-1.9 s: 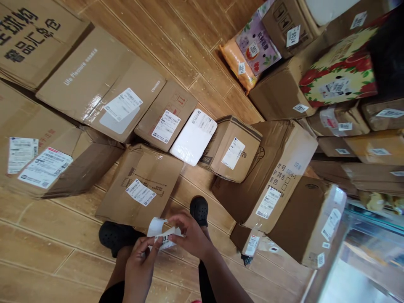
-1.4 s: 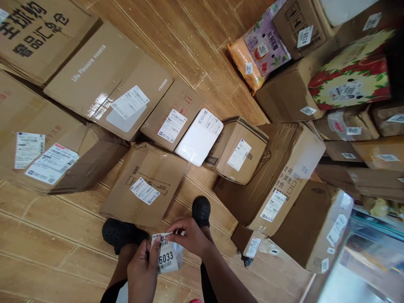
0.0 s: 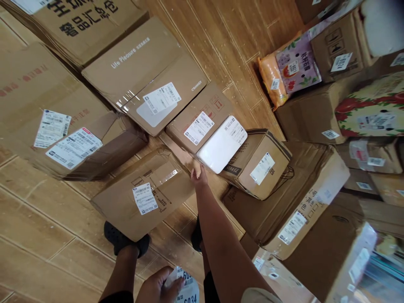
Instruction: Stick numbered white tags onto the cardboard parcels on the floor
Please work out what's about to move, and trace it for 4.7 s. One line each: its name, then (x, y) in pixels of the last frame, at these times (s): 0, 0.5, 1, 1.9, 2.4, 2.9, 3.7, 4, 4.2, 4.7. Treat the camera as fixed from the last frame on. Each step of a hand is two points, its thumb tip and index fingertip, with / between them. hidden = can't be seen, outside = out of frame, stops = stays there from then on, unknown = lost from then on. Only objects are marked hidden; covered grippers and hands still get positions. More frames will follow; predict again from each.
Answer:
white tag backing strip: (174, 275) (166, 262) (159, 254) (161, 276) (175, 280) (174, 270) (173, 275) (141, 266) (130, 259) (125, 266)
white tag 6033: (174, 261) (167, 248) (161, 244) (153, 242) (177, 147) (184, 152) hidden hidden hidden hidden
white tag 6034: (179, 280) (172, 264) (166, 260) (159, 261) (175, 263) (174, 256) (174, 262) (139, 247) (127, 246) (118, 247)
white tag 6035: hidden hidden hidden (162, 290) (177, 290) (176, 282) (176, 287) (145, 269) (134, 265) (129, 271)
right hand: (200, 162)/(198, 165) (169, 219)/(170, 215) (164, 248)/(165, 242) (156, 241)/(159, 239) (178, 147)/(179, 148) (186, 150)/(187, 152) (180, 147)/(182, 152) (157, 163)/(156, 164) (126, 217)/(128, 223) (106, 259)/(122, 244)

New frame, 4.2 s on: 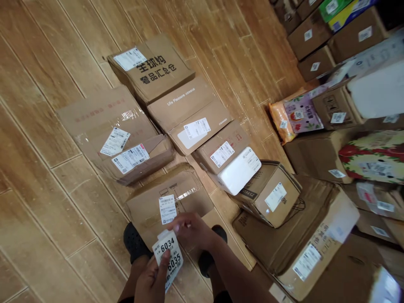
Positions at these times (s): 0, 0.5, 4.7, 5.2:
white tag 6035: (173, 263) (170, 267) (102, 72) hidden
left hand: (169, 250)/(173, 252) (162, 244)/(165, 246) unknown
right hand: (173, 219)/(171, 225) (165, 248)/(170, 241) (107, 71)/(107, 75) (129, 81)/(130, 83)

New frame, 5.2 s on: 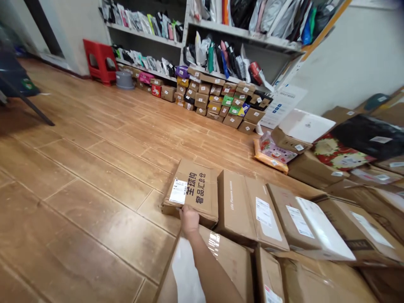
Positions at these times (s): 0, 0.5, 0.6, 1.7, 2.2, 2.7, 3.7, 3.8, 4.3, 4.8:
white tag backing strip: hidden hidden (223, 297) outside hidden hidden outside outside outside hidden
white tag 6036: hidden hidden (226, 283) outside outside hidden hidden hidden hidden hidden
right hand: (182, 209)/(182, 210) (187, 202)/(186, 199) (189, 202)/(188, 201) outside outside outside outside outside outside outside

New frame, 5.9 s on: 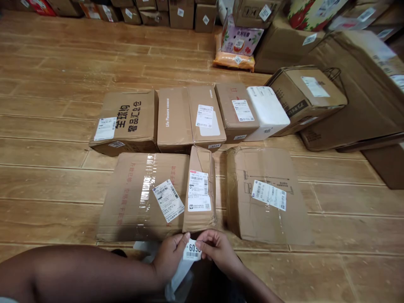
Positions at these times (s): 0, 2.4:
white tag backing strip: (182, 266) (132, 223)
left hand: (190, 232)/(188, 250) (157, 244)/(159, 249)
right hand: (195, 241)/(198, 243) (181, 238)/(182, 242)

